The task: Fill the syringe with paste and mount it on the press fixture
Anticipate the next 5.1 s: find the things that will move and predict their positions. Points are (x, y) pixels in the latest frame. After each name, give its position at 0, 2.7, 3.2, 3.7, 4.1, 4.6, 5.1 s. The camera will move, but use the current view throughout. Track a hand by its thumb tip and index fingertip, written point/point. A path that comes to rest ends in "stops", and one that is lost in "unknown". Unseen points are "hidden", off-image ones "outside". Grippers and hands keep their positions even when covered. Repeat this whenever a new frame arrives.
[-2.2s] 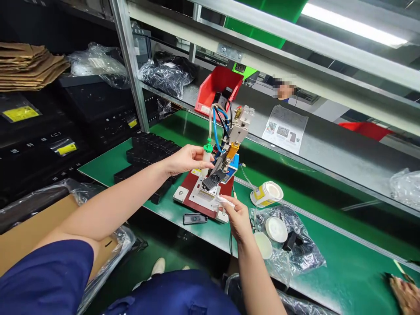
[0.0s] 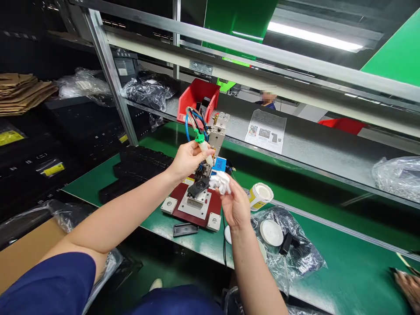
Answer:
white wiping tissue: (220, 182) (229, 219) stops
left hand: (216, 151)/(211, 149) (212, 158)/(211, 156) (211, 157)/(211, 156) (210, 154)/(212, 155) (195, 165)/(197, 161) (207, 160)/(205, 157) (208, 160)/(208, 157)
right hand: (229, 180)/(226, 174) (239, 184)/(237, 182) (206, 152)/(209, 133) (205, 152)/(210, 135) (201, 155)/(210, 145) (202, 156)/(214, 150) (203, 154)/(205, 148)

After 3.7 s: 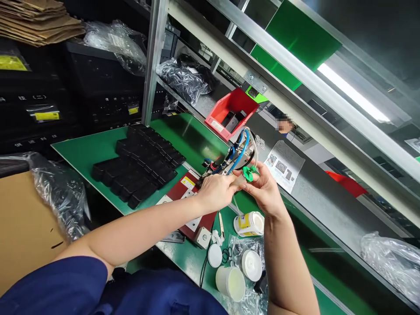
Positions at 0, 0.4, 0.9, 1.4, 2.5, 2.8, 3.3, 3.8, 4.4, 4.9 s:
left hand: (242, 184)/(239, 182) (221, 188)/(224, 185) (234, 186)/(233, 182) (235, 187)/(236, 184) (237, 187)/(238, 182) (238, 187)/(239, 189) (240, 189)/(238, 189) (235, 188)/(230, 180) (236, 191)/(233, 185) (241, 188)/(236, 182)
right hand: (242, 184)/(249, 164) (235, 184)/(245, 174) (235, 184)/(248, 181) (236, 182)/(239, 175) (232, 183)/(238, 177) (238, 185)/(238, 178) (238, 186)/(240, 186) (237, 185)/(238, 183) (240, 187)/(241, 189) (249, 191)/(244, 186)

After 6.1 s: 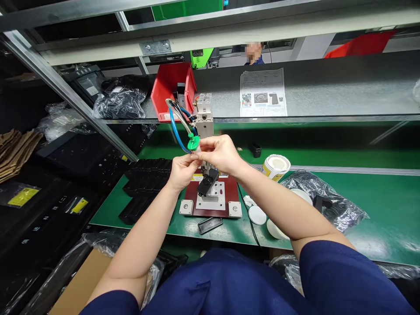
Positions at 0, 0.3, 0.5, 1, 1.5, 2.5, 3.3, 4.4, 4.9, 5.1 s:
syringe with green cap: (196, 154) (197, 153) (197, 153) (196, 153) (200, 152) (192, 158) (200, 159) (193, 165) (197, 150) (193, 152)
left hand: (203, 159)/(204, 160) (205, 160)/(202, 155) (205, 158)/(206, 155) (203, 160)/(206, 157) (204, 158)/(207, 154) (202, 172)/(196, 167) (203, 166)/(205, 166) (202, 167)/(195, 160) (201, 154)/(195, 150) (202, 150)/(196, 149)
right hand: (191, 156)/(197, 154) (191, 157)/(199, 158) (192, 158)/(200, 157) (187, 160)/(191, 153) (191, 161)/(197, 152) (192, 163)/(185, 166) (196, 157)/(203, 159) (186, 165)/(187, 166) (206, 136)/(204, 125) (189, 134)/(189, 131)

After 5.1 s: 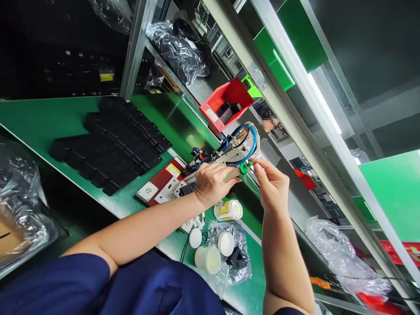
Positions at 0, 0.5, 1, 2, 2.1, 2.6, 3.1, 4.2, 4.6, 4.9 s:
left hand: (240, 178)/(234, 171) (238, 177)/(235, 172) (240, 182)/(236, 171) (233, 176)/(237, 178) (232, 176)/(235, 173) (229, 177)/(232, 175) (229, 176)/(232, 170) (232, 183)/(233, 178) (232, 179)/(232, 172) (230, 180)/(231, 172)
right hand: (254, 167)/(250, 161) (248, 166)/(249, 164) (247, 164)/(248, 163) (237, 176)/(237, 169) (236, 174)/(236, 168) (234, 174)/(235, 172) (231, 174)/(234, 168) (230, 177)/(229, 171) (232, 177)/(232, 173) (235, 179)/(235, 170)

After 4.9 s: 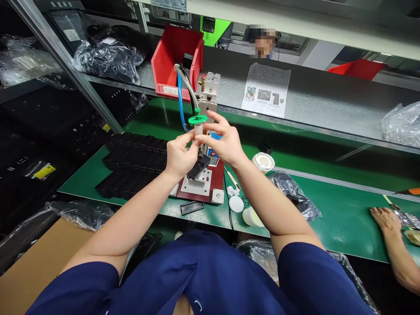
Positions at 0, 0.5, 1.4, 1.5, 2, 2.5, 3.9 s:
white wiping tissue: (233, 192) (225, 180) (189, 126) (196, 122) (189, 133) (214, 144) (239, 234)
left hand: (201, 139)/(202, 130) (187, 137)/(184, 131) (185, 133)/(187, 131) (184, 132)/(186, 130) (181, 132)/(183, 130) (183, 134)/(184, 132) (210, 223)/(209, 220)
right hand: (199, 134)/(202, 126) (227, 181)/(230, 180) (185, 139)/(175, 139) (186, 137)/(181, 140) (178, 138)/(162, 132) (205, 141)/(202, 137) (247, 228)/(250, 228)

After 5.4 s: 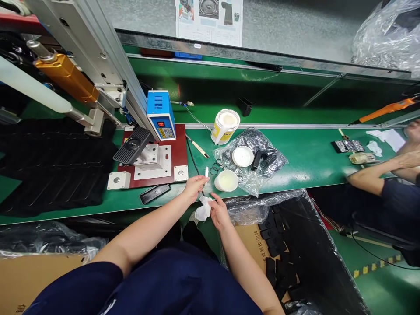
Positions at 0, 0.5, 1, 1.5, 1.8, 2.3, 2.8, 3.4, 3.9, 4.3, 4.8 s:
white wiping tissue: (203, 209) (221, 221) (223, 223) (225, 226) (226, 225) (226, 226) (225, 227) (225, 228) (225, 228) (232, 219) (219, 206)
small white jar lid: (207, 174) (228, 183) (222, 168) (233, 182) (233, 182) (232, 182) (233, 182) (234, 183) (231, 182) (233, 183) (229, 182)
left hand: (211, 177)/(206, 180) (225, 197)/(223, 196) (216, 177)/(215, 173) (226, 187)/(225, 189) (225, 188)/(223, 190) (224, 189)/(222, 188) (224, 190)/(223, 187) (227, 188)/(224, 191) (224, 191)/(222, 188) (227, 202)/(229, 190) (226, 204)/(218, 205)
right hand: (209, 201)/(211, 194) (226, 214)/(228, 208) (229, 216)/(230, 211) (231, 219)/(232, 215) (232, 219)/(232, 215) (231, 219)/(231, 215) (231, 219)/(231, 216) (231, 221)/(231, 217) (230, 221)/(231, 218) (242, 214)/(242, 210) (221, 211)/(221, 206)

